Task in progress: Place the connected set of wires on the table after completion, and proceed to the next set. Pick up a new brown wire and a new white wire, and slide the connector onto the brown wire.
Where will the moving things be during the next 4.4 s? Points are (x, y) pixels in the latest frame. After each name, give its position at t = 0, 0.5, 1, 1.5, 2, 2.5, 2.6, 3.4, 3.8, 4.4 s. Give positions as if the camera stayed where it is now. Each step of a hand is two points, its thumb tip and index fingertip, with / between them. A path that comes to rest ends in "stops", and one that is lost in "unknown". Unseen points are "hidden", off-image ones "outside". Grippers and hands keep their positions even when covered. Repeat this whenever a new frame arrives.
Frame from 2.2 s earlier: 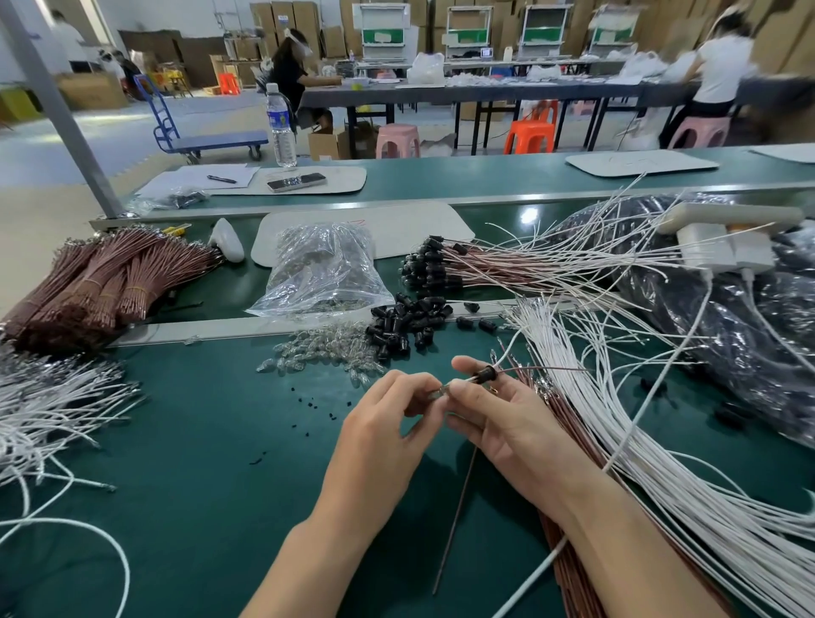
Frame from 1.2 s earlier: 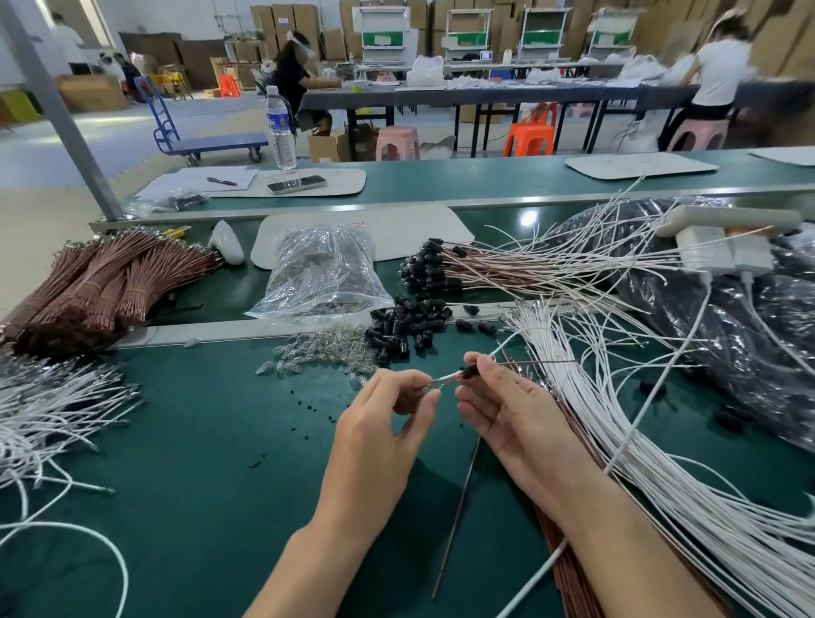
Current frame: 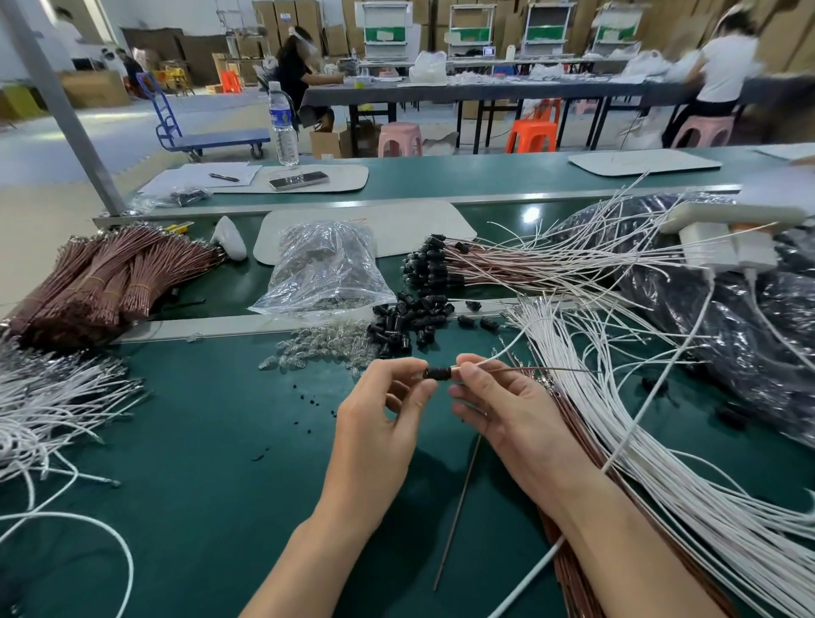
black connector with brown and white wire pair: (484, 370) (472, 381) (469, 382) (471, 383) (471, 388) (484, 375) (483, 376) (477, 382) (439, 344) (488, 197)
left hand: (429, 383)/(430, 370) (430, 380)/(415, 395) (424, 377)/(416, 388) (423, 376)/(410, 396) (417, 375)/(408, 421) (440, 389)/(441, 376) (441, 387)/(439, 375) (425, 377)/(426, 404) (339, 343)/(361, 368) (431, 183)/(431, 200)
right hand: (464, 367)/(453, 357) (451, 380)/(444, 376) (453, 379)/(443, 378) (452, 380)/(441, 378) (457, 378)/(439, 382) (449, 373)/(429, 375) (447, 376)/(426, 375) (437, 381)/(418, 382) (493, 352)/(474, 342) (590, 183)/(581, 200)

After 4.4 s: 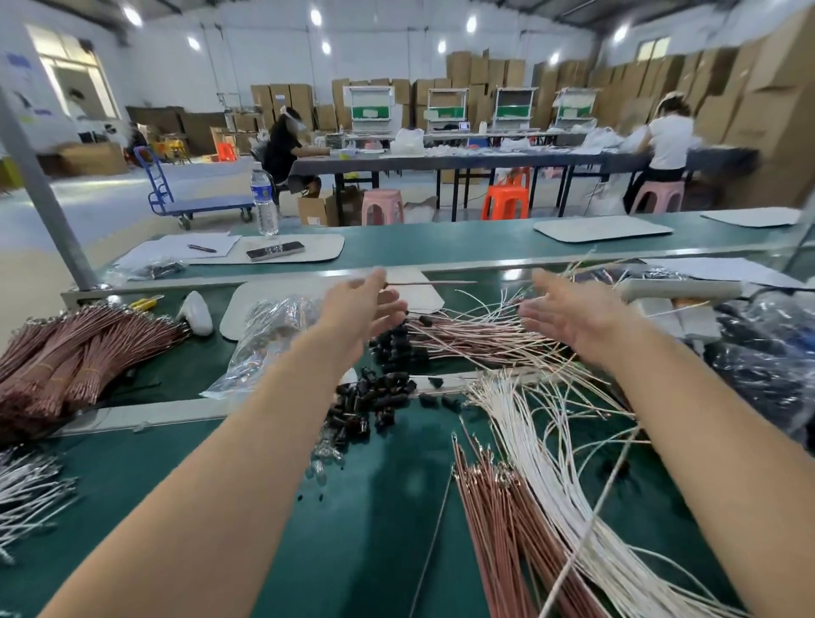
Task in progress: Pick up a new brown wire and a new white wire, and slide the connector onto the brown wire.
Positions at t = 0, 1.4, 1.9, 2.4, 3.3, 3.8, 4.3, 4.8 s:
brown wire: (433, 542) hidden (243, 438) (298, 445) (302, 451) (360, 460) (440, 453) (521, 430)
black connector: hidden hidden (396, 409) (412, 448) (395, 461) (392, 463) (392, 464) (433, 440)
left hand: (384, 272)/(386, 285) (250, 446)/(256, 435) (241, 436)/(246, 437) (290, 446)/(287, 443) (304, 450)/(302, 445) (332, 460)/(337, 450) (340, 468)/(349, 464) (352, 479)/(358, 460)
right hand: (532, 271)/(529, 282) (414, 446)/(409, 415) (389, 414)/(385, 408) (420, 461)/(413, 437) (399, 474)/(399, 438) (397, 476)/(396, 444) (397, 471)/(393, 439) (436, 443)/(432, 423)

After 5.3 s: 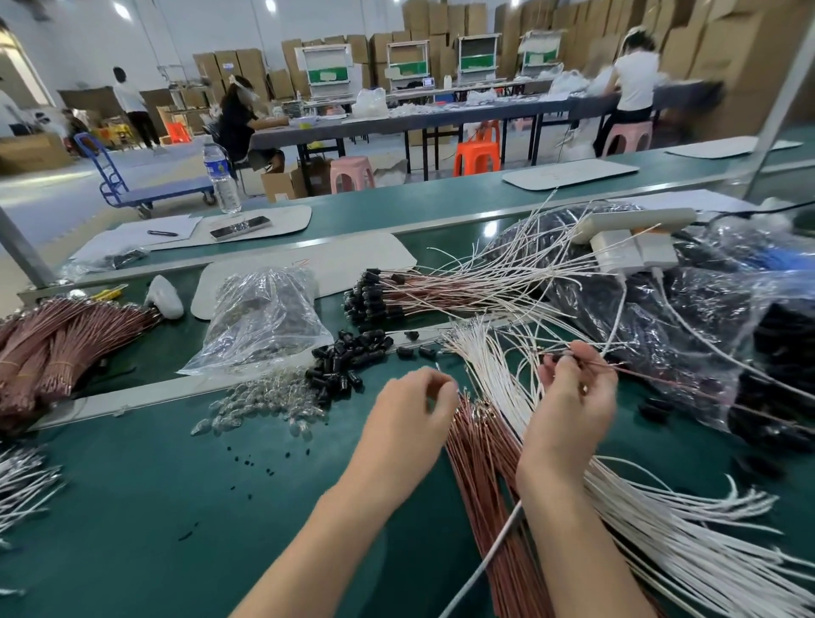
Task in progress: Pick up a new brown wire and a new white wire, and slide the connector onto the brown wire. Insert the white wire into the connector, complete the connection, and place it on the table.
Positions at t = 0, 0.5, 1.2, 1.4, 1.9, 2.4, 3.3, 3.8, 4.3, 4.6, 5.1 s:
brown wire: (662, 381) (678, 395) (595, 364) (532, 353) (508, 361) (491, 373) (472, 387) (459, 385) stops
black connector: (562, 361) (566, 361) (515, 358) (453, 369) (438, 383) (425, 378) (408, 389) (399, 392) (403, 386) (399, 389) (394, 392)
white wire: hidden (510, 405) (423, 349) (317, 371) (271, 417) (218, 430) (215, 438) (213, 436) (212, 426) (214, 427) (209, 436)
left hand: (451, 382)/(458, 396) (485, 377)/(473, 388) (335, 268)/(349, 278) (243, 328)/(247, 332) (333, 410)/(345, 404) (285, 403)/(298, 396) (283, 404)/(294, 396) (293, 401)/(304, 393) (293, 400)/(313, 398) (290, 400)/(306, 392) (328, 405)/(332, 394)
right hand: (571, 360)/(572, 343) (576, 363)/(579, 347) (521, 358)/(517, 347) (455, 371)/(449, 359) (439, 384)/(433, 370) (431, 385)/(424, 367) (415, 390)/(408, 377) (406, 391)/(400, 377) (410, 389)/(408, 379) (406, 391)/(405, 375) (399, 394)/(400, 377)

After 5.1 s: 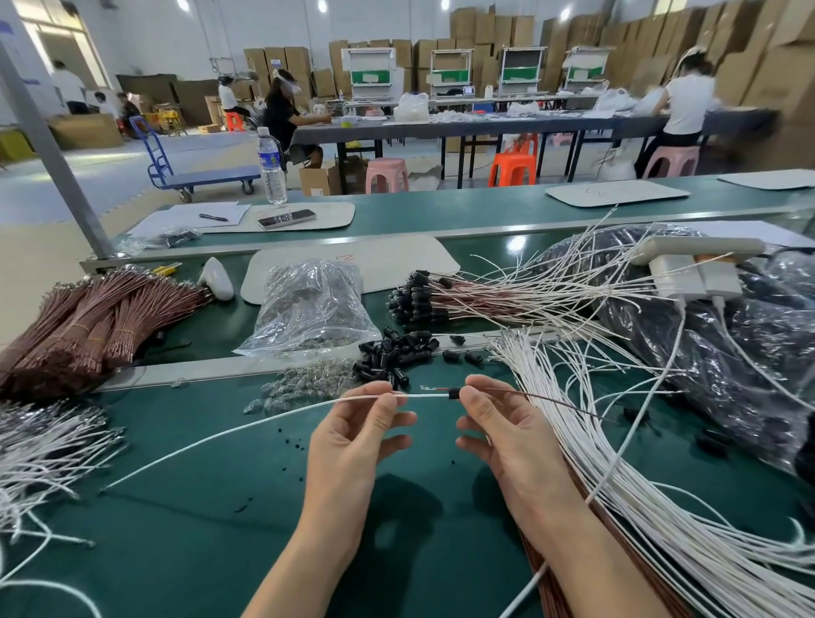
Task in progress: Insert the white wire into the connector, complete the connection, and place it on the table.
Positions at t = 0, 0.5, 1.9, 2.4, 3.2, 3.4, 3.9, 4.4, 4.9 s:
brown wire: (517, 392) (508, 391) (503, 398) (505, 398) (529, 404) (521, 401) (485, 396) (444, 367) (412, 354)
black connector: (456, 394) (445, 398) (425, 408) (426, 409) (427, 422) (424, 416) (420, 406) (373, 387) (332, 381)
white wire: (276, 415) (286, 438) (297, 434) (299, 434) (314, 438) (310, 435) (306, 424) (356, 394) (453, 369)
left hand: (390, 399)/(390, 389) (400, 398)/(410, 404) (408, 407)/(419, 407) (412, 408)/(425, 409) (420, 412)/(437, 429) (415, 408)/(432, 418) (404, 404)/(413, 399) (359, 390)/(372, 390) (319, 380)/(333, 380)
right hand: (464, 396)/(460, 379) (452, 398)/(449, 379) (433, 416)/(439, 370) (429, 422)/(429, 377) (439, 437)/(422, 385) (439, 421)/(427, 384) (443, 406)/(429, 409) (514, 372)/(501, 373) (630, 360)/(614, 360)

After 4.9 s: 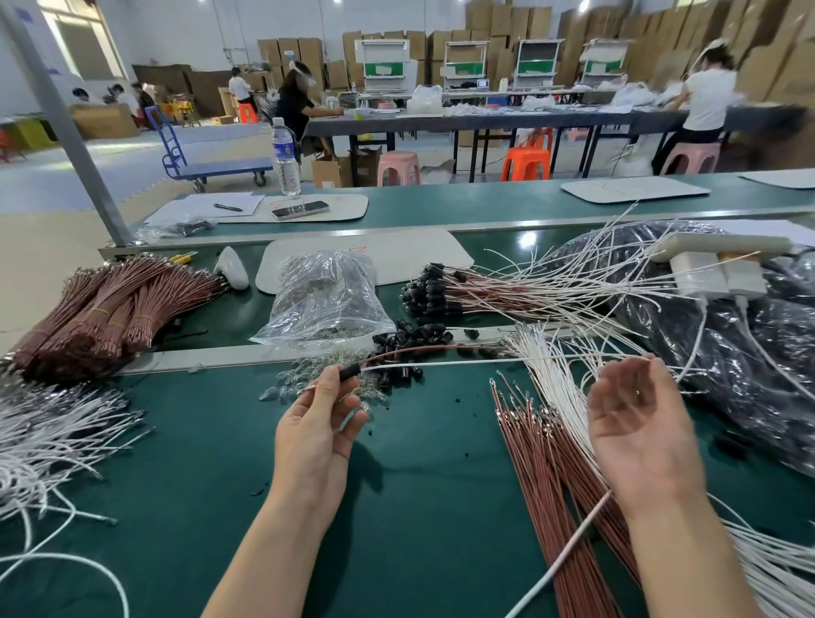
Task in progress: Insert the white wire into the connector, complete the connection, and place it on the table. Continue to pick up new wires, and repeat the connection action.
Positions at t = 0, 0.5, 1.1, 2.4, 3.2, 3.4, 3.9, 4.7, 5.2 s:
brown wire: (429, 347) (448, 350) (516, 385) (524, 381) (512, 384) (512, 384) (513, 382) (519, 385) (512, 385)
black connector: (349, 371) (381, 374) (446, 408) (484, 398) (481, 396) (481, 397) (485, 395) (491, 396) (475, 389)
white wire: (471, 362) (505, 359) (552, 377) (558, 390) (554, 394) (555, 395) (559, 395) (562, 394) (557, 390)
left hand: (337, 370)/(349, 370) (370, 376)/(381, 376) (433, 406)/(441, 418) (426, 404)/(437, 419) (432, 406)/(439, 427) (431, 403)/(440, 421) (433, 405)/(442, 430) (431, 405)/(451, 424) (430, 405)/(440, 418)
right hand: (652, 358)/(636, 357) (475, 391)/(447, 395) (452, 404)/(442, 383) (452, 406)/(452, 382) (454, 409)/(471, 365) (453, 412)/(456, 375) (453, 416)/(455, 374) (459, 408)/(461, 374) (477, 388)/(464, 377)

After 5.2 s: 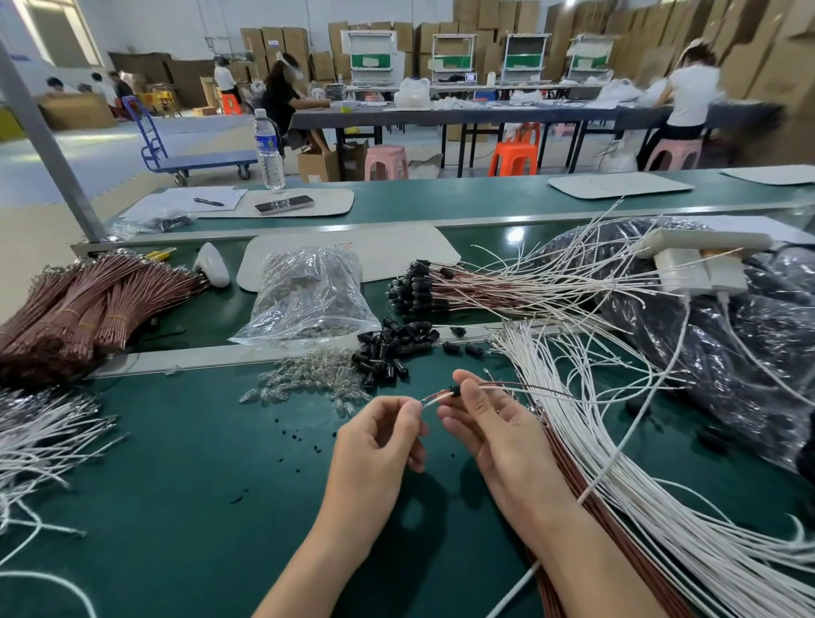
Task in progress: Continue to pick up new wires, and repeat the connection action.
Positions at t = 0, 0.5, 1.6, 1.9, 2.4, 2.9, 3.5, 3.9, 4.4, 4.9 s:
brown wire: (497, 384) (477, 378) (488, 384) (490, 385) (511, 386) (516, 386) (514, 389) stops
black connector: (460, 389) (436, 405) (459, 402) (461, 403) (475, 395) stops
small clear plastic insert: hidden hidden hidden hidden (343, 406) (391, 397) (432, 409) stops
left hand: (413, 405)/(424, 419) (420, 410)/(431, 421) (426, 416)/(434, 426) (428, 414)/(438, 427) (352, 409)/(344, 403) (393, 406)/(402, 398) (423, 412)/(426, 403) (428, 414)/(428, 404) stops
right hand: (461, 388)/(449, 376) (442, 401)/(425, 386) (434, 414)/(441, 395) (436, 415)/(442, 398) (452, 407)/(458, 385) stops

